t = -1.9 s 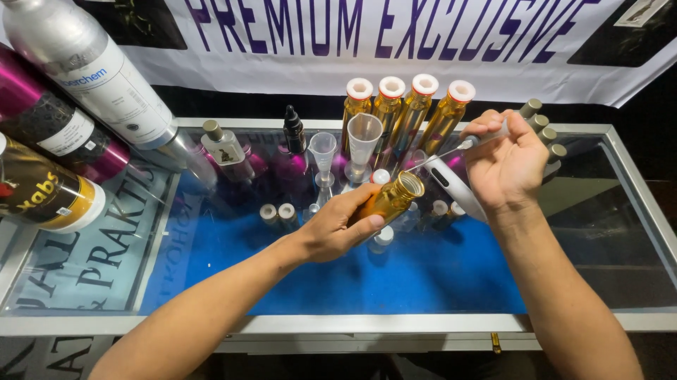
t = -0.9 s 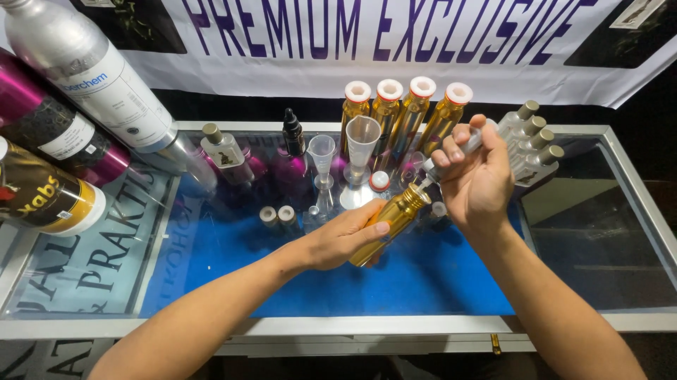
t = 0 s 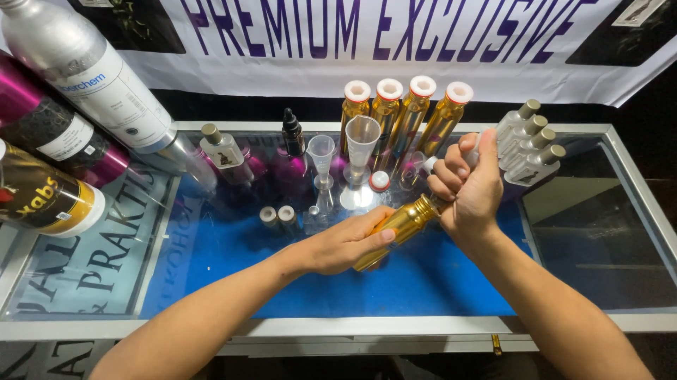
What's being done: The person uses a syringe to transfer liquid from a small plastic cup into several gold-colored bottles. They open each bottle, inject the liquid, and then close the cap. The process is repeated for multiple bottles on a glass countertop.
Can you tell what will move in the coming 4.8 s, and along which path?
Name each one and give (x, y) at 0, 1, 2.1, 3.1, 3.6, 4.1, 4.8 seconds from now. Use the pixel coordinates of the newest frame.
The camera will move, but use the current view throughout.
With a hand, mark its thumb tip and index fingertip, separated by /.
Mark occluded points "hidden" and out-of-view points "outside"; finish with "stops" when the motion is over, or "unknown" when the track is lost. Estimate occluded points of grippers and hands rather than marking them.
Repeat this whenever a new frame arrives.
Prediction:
syringe with long needle: (457, 169) (460, 178) (487, 136) (486, 139) (487, 138) (488, 140) (475, 152)
small clear measuring cup: (320, 159) (320, 159) (320, 159) (320, 159) (321, 159) (346, 192) (354, 209)
left hand: (396, 231)/(406, 230) (394, 226)/(403, 230) (398, 248)/(415, 212) (350, 183)/(314, 180) (335, 160)/(305, 147) (356, 192)/(347, 170) (350, 185)/(381, 196)
right hand: (493, 131)/(466, 146) (512, 124)/(486, 127) (513, 123)/(504, 118) (510, 125)/(506, 123) (507, 125)/(505, 120) (533, 126)/(511, 122) (550, 136)/(497, 126)

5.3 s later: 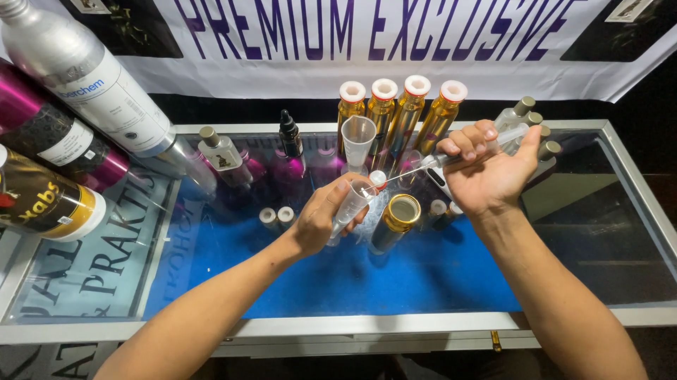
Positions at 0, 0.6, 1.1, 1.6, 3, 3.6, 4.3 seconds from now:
left hand: (347, 181)/(377, 193) (345, 181)/(377, 192) (344, 180)/(377, 192) (344, 181)/(376, 194) (346, 182)/(376, 194) (345, 182)/(376, 193) (342, 192)/(371, 181)
right hand: (545, 129)/(493, 136) (534, 129)/(495, 142) (531, 130)/(495, 141) (523, 130)/(495, 140) (512, 132)/(495, 139) (512, 131)/(495, 136) (520, 130)/(501, 129)

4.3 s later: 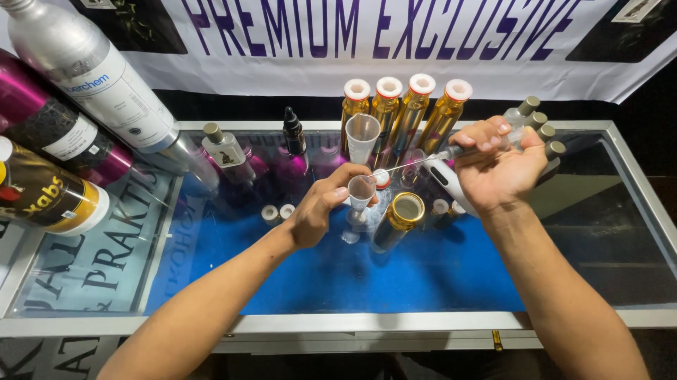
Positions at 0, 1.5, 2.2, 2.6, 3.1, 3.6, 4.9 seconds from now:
gold bottle: (399, 221) (399, 221) (393, 217) (353, 204) (354, 209) (355, 211) (369, 211)
syringe with long needle: (479, 146) (483, 142) (485, 143) (496, 140) (491, 143) (488, 144) (457, 160)
small clear measuring cup: (359, 202) (311, 156) stops
left hand: (346, 192)/(375, 181) (327, 191)/(305, 205) (395, 238)/(401, 212) (347, 202)/(361, 209) (348, 207)/(361, 214) (348, 211)/(360, 218) (372, 221)/(372, 205)
right hand: (525, 132)/(506, 130) (529, 127)/(510, 128) (533, 127)/(514, 128) (535, 125)/(525, 132) (527, 133)/(520, 135) (524, 130)/(512, 121) (453, 125)/(452, 108)

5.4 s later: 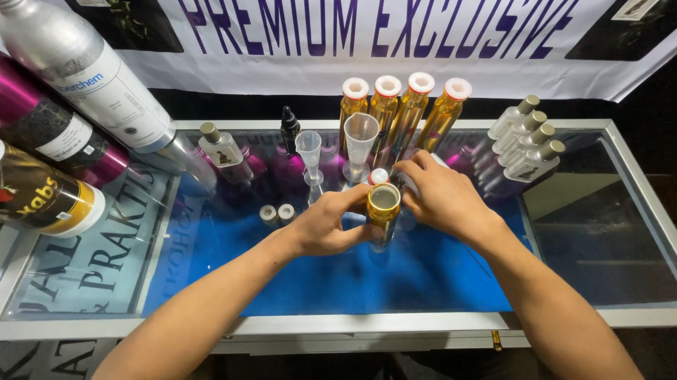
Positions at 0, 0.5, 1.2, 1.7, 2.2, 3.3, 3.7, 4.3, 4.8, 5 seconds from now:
gold bottle: (382, 213) (390, 215) (392, 215) (389, 214) (382, 212) (375, 217) (376, 217) (373, 224) stops
white cap with red ring: (379, 176) (379, 177) (405, 157) (404, 192) (399, 196) (379, 199) (383, 191) stops
left hand: (385, 228)/(390, 202) (388, 234)/(400, 204) (392, 237)/(402, 207) (392, 237)/(401, 210) (387, 237)/(395, 208) (391, 220)/(390, 190) (384, 218)/(388, 197) (371, 207)/(383, 185) (364, 191)/(374, 187) (380, 226)/(384, 180)
right hand: (409, 190)/(398, 167) (387, 195)/(374, 162) (397, 162)/(392, 135) (402, 206)/(419, 204) (384, 215)/(403, 205) (361, 233)/(367, 217) (363, 233)/(373, 219) (361, 240)/(365, 218) stops

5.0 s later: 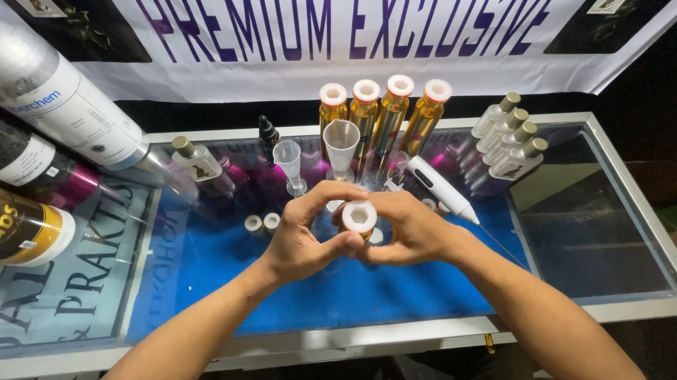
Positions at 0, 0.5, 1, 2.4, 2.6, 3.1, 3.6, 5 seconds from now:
gold bottle: (360, 231) (360, 231) (361, 230) (424, 152) (458, 125) (453, 126) (452, 121) (444, 113)
white cap with red ring: (359, 215) (358, 216) (359, 214) (421, 122) (466, 93) (467, 98) (466, 90) (459, 83)
left hand: (362, 239)/(364, 190) (364, 236)/(354, 197) (366, 236)/(362, 192) (368, 225)/(359, 217) (373, 237)/(352, 239) (361, 232)/(338, 241) (360, 232)/(340, 239) (310, 185)/(274, 176)
right hand: (347, 249)/(346, 229) (345, 250)/(348, 230) (344, 248)/(351, 233) (404, 180)/(432, 151) (438, 144)/(473, 120) (437, 142)/(460, 114) (419, 147)/(459, 101) (343, 217)/(333, 175)

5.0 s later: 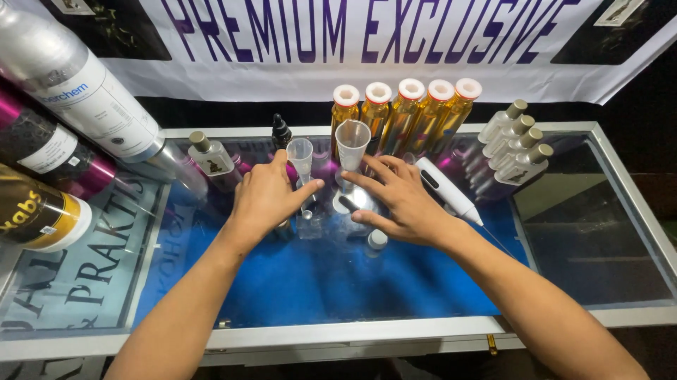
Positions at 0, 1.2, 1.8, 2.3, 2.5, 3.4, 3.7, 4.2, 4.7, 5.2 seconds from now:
small clear measuring cup: (301, 163) (329, 182) (332, 166) (336, 160) stops
large clear measuring cup: (350, 151) (367, 186) stops
left hand: (321, 183)/(286, 174) (345, 206)/(328, 198) (335, 180)/(326, 157) (334, 170)/(328, 151) (333, 168)/(327, 154) (331, 163)/(330, 157) stops
right hand: (353, 215)/(343, 174) (357, 205)/(371, 177) (363, 206)/(363, 177) (360, 205)/(360, 178) (359, 205)/(360, 180) stops

